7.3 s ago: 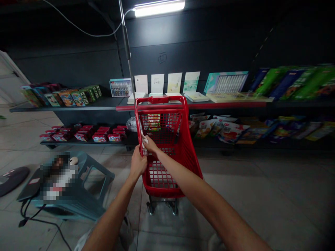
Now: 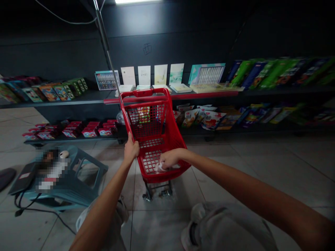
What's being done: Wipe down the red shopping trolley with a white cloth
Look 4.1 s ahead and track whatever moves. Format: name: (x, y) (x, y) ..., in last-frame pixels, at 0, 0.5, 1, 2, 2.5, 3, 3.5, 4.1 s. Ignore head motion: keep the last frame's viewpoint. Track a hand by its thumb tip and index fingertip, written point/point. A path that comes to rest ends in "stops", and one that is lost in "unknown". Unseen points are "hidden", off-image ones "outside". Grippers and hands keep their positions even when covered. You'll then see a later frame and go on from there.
white cloth: (161, 167) (156, 163) (160, 150) (166, 130) (167, 141) (169, 143) (166, 120) (179, 117)
left hand: (137, 141)/(130, 132) (132, 137)/(128, 130) (161, 163)/(158, 161) (174, 173)/(167, 171) (170, 171)/(163, 169) (169, 170)/(160, 170) (156, 166)/(149, 171) (139, 157)/(138, 160)
right hand: (166, 169)/(166, 172) (160, 162)/(160, 164) (158, 163)/(157, 162) (164, 127)/(165, 127) (167, 142)/(167, 141) (166, 138)/(166, 139) (169, 118)/(168, 118) (181, 114)/(183, 116)

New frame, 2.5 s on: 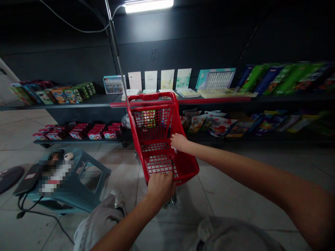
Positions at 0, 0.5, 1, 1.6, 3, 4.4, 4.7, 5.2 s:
red shopping trolley: (159, 142) (158, 141) (159, 143) (163, 141) (169, 140) (170, 137) (174, 135) (180, 134)
white cloth: (174, 147) (176, 150) (173, 125) (187, 123) (189, 128) (194, 124) (188, 136) (142, 143)
left hand: (177, 182)/(169, 178) (175, 181)/(165, 179) (162, 175)/(154, 180) (143, 163)/(143, 167) (146, 161)/(142, 161) (136, 144)/(133, 142) (141, 142)/(137, 141) (141, 139)/(139, 139)
right hand: (173, 148)/(173, 148) (173, 144)/(172, 145) (176, 123)/(175, 123) (189, 120)/(191, 121) (193, 129)/(193, 126) (195, 135)/(191, 124) (186, 140)/(192, 134) (142, 152)/(138, 144)

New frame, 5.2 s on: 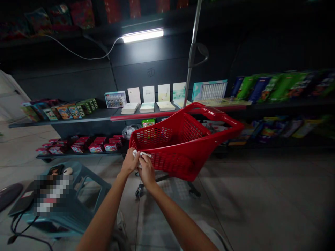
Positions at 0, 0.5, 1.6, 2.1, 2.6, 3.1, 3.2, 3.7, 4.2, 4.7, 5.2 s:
red shopping trolley: (177, 145) (173, 144) (177, 146) (175, 146) (177, 145) (178, 146) (178, 145) (173, 146) (173, 141) (168, 146) (169, 145)
white cloth: (140, 155) (177, 157) (142, 165) (192, 159) (171, 165) (151, 170) (161, 166) (215, 148) (174, 148) (226, 136) (196, 159)
left hand: (138, 152)/(137, 152) (138, 151)/(136, 150) (140, 153)/(138, 153) (139, 153)/(138, 151) (141, 154)/(140, 154) (142, 153)/(140, 153) (142, 153)/(140, 152) (139, 152)/(136, 151) (156, 157)/(156, 148) (149, 152)/(149, 151) (151, 152)/(148, 150)
right hand: (140, 165)/(135, 157) (184, 163)/(176, 155) (145, 164)/(147, 164) (196, 159)/(200, 160) unknown

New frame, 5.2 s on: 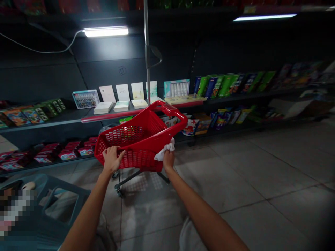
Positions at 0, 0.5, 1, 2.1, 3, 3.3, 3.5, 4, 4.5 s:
red shopping trolley: (140, 142) (142, 142) (142, 141) (133, 147) (119, 146) (114, 147) (111, 149) (112, 150) (115, 151)
white cloth: (165, 151) (157, 158) (150, 166) (183, 139) (140, 154) (124, 162) (119, 136) (116, 150) (126, 141)
left hand: (123, 150)/(121, 149) (124, 151)/(121, 149) (122, 151)/(121, 149) (105, 150)/(105, 152) (134, 157)/(123, 144) (127, 158)/(120, 146) (129, 161)/(117, 147) (124, 165)/(111, 150) (113, 172)/(102, 156)

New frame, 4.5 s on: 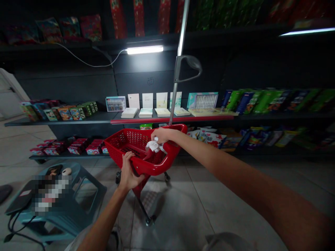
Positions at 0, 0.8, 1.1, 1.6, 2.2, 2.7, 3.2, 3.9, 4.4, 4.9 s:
red shopping trolley: (146, 153) (147, 154) (150, 155) (149, 155) (149, 155) (147, 158) (145, 157) (135, 160) (138, 164) (146, 164)
white cloth: (155, 146) (178, 127) (157, 150) (163, 146) (179, 133) (177, 139) (181, 93) (166, 136) (167, 150) (159, 154)
left hand: (142, 172)/(135, 156) (141, 172)/(131, 156) (141, 172)/(131, 156) (141, 171)/(131, 155) (135, 174)/(125, 150) (160, 175)/(162, 161) (151, 166)/(151, 166) (117, 159)/(118, 164) (112, 156)/(114, 158) (133, 163)/(137, 155)
right hand: (161, 142)/(154, 143) (185, 130)/(182, 128) (167, 155)/(160, 149) (176, 150)/(167, 144) (186, 133)/(185, 134) (185, 138)/(183, 137) (184, 98)/(184, 89) (169, 140)/(168, 134) (170, 157)/(169, 148) (160, 162)/(159, 154)

